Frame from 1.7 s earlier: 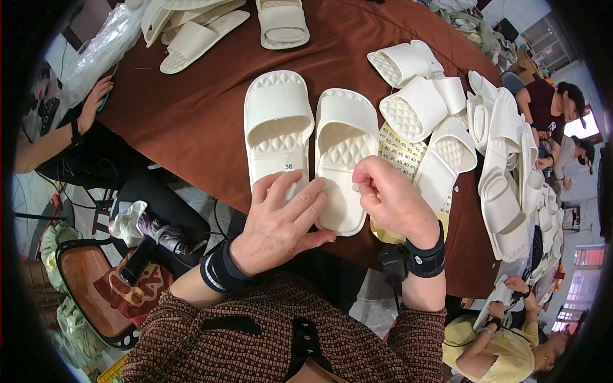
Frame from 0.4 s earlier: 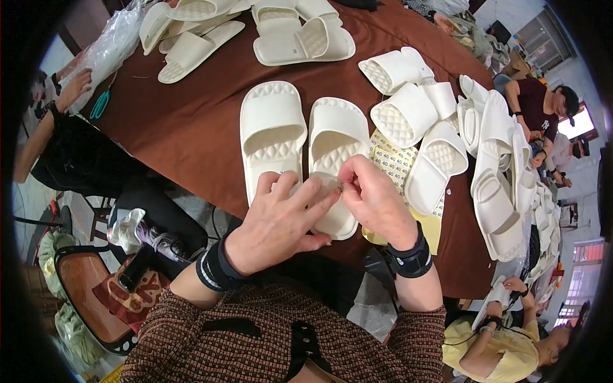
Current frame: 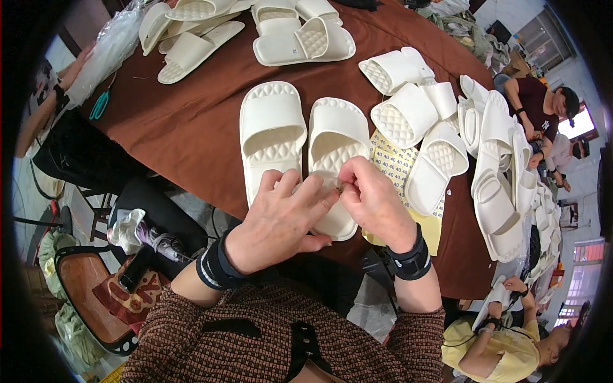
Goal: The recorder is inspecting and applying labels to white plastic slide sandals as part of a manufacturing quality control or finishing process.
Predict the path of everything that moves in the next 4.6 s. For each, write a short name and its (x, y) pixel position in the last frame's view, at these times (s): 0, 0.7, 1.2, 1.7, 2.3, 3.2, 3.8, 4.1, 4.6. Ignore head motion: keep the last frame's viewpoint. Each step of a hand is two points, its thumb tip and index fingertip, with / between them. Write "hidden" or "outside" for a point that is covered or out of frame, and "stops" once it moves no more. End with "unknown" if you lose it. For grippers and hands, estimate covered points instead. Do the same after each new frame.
left hand: (321, 240)/(337, 195) (314, 242)/(331, 197) (310, 240)/(322, 200) (307, 239)/(317, 201) (312, 237)/(324, 198) (323, 237)/(337, 192) stops
right hand: (349, 186)/(349, 175) (345, 208)/(338, 194) (331, 223)/(332, 201) (324, 222)/(325, 204) (352, 197)/(350, 189) (370, 178)/(363, 172) (369, 174)/(361, 167) (366, 174)/(359, 167) (387, 156)/(383, 149)

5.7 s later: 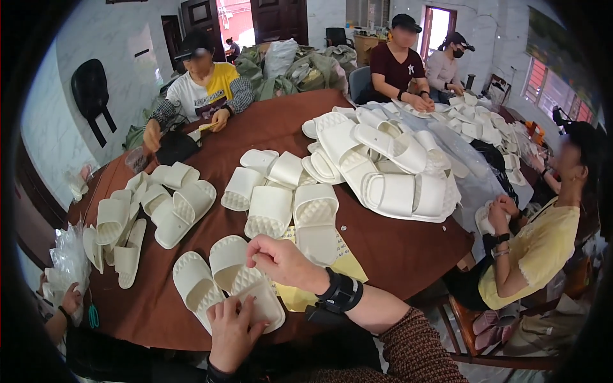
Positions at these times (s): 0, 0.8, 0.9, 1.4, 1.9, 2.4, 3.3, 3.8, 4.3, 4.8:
white slide sandal, left foot: (200, 292) (200, 292) (200, 292) (216, 301) (206, 303) (193, 298) (192, 298) (211, 291) (212, 287) (210, 279)
white slide sandal, right foot: (244, 283) (244, 283) (244, 283) (252, 290) (247, 301) (227, 295) (219, 258) (228, 279) (229, 277) (227, 269)
small size sticker: hidden (254, 298) (254, 298) (264, 300) (263, 313) hidden hidden hidden hidden hidden
left hand: (265, 325)/(251, 302) (193, 301)/(181, 279) (193, 300)/(181, 278) (196, 299)/(179, 273) (197, 308)/(175, 283) (196, 311)/(174, 287) (176, 301)/(142, 288) (196, 302)/(167, 286) (207, 304)/(183, 290) (209, 302)/(190, 288)
right hand: (255, 257)/(252, 255) (246, 268)/(241, 248) (245, 270)/(240, 249) (255, 264)/(239, 236) (256, 273)/(236, 244) (239, 281)/(234, 261) (247, 258)/(254, 264) (242, 284)/(254, 288) (242, 282)/(251, 286) (242, 273)/(252, 279)

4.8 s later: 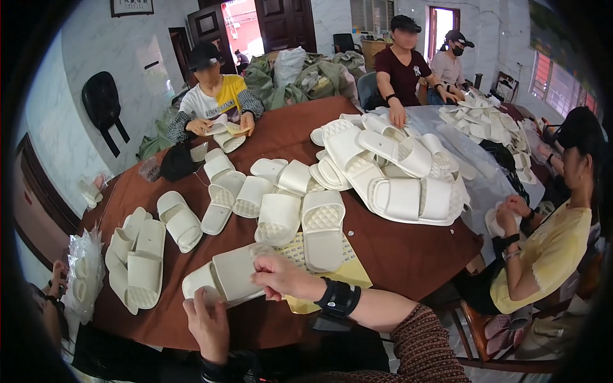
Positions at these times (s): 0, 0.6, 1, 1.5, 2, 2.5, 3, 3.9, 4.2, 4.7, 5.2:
white slide sandal, left foot: (220, 282) (210, 288) (213, 285) (219, 268) (208, 252) (286, 232) (401, 230) (389, 233) (390, 227) (397, 211) (401, 203)
white slide sandal, right foot: (237, 273) (225, 279) (229, 275) (234, 259) (225, 245) (308, 232) (413, 235) (403, 232) (402, 227) (411, 212) (413, 204)
left hand: (219, 304)/(202, 291) (164, 307)/(161, 293) (172, 307)/(166, 291) (188, 316)/(183, 297) (200, 309)/(213, 307) (203, 309)/(215, 309) stops
right hand: (251, 277)/(261, 282) (251, 280)/(258, 285) (256, 271)/(261, 276) (264, 255)/(269, 261) (261, 247)/(265, 255) (353, 243)/(352, 250) (430, 258)/(427, 253) (391, 250)/(387, 226) (389, 243)/(386, 220) (395, 226)/(392, 202) (397, 217)/(395, 195)

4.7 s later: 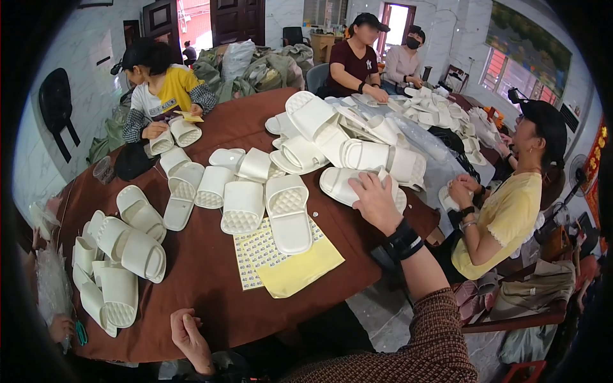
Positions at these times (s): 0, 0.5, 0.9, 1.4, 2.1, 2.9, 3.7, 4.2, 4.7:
nested pair of white slide sandals: (131, 249) (131, 249) (131, 249) (131, 249) (131, 249) (130, 245) (133, 243) (164, 252) (254, 288)
left hand: (184, 314)/(193, 314) (184, 313)/(192, 314) (186, 314)/(193, 313) (193, 312)/(197, 310) (172, 300)/(171, 290) (140, 256)/(150, 265) (140, 247)/(145, 248) (164, 292)/(160, 268) (236, 345)/(234, 307)
right hand: (357, 205)/(353, 182) (357, 196)/(354, 175) (360, 192)/(357, 173) (347, 201)/(343, 185) (267, 218)/(254, 216) (268, 214)/(260, 215) (266, 213)/(257, 214) (261, 216)/(251, 213) (257, 231)/(241, 225)

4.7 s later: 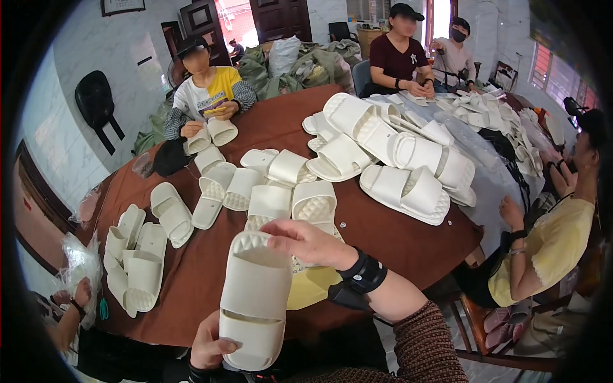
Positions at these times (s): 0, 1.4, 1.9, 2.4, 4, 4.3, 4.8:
nested pair of white slide sandals: (256, 300) (258, 267) (256, 266) (255, 261) (260, 235) (259, 231) (255, 241)
left hand: (233, 347)/(242, 311) outside unknown
right hand: (268, 242)/(258, 232) (274, 226)/(273, 225) (276, 224)/(273, 223) (279, 219)/(272, 214) (292, 200)/(289, 199) (295, 198)/(290, 195) (290, 204)/(287, 202)

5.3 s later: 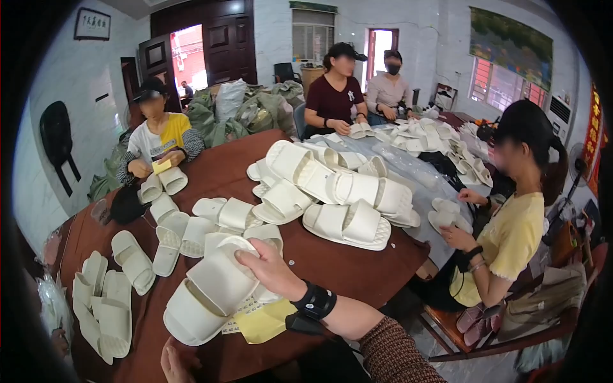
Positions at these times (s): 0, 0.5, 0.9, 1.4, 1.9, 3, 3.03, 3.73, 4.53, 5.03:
nested pair of white slide sandals: (213, 290) (211, 300) (212, 285) (197, 279) (197, 286) stops
left hand: (170, 345)/(182, 340) (181, 346)/(185, 333) outside/(127, 364) (111, 361)/(99, 354) unknown
right hand: (237, 253)/(232, 251) (235, 261)/(229, 259) (245, 249)/(240, 250) (244, 259)/(236, 248) (247, 261)/(241, 244) (245, 255)/(244, 244) (245, 254)/(243, 244) (250, 252)/(248, 240) (253, 244)/(251, 232) (208, 247)/(204, 223)

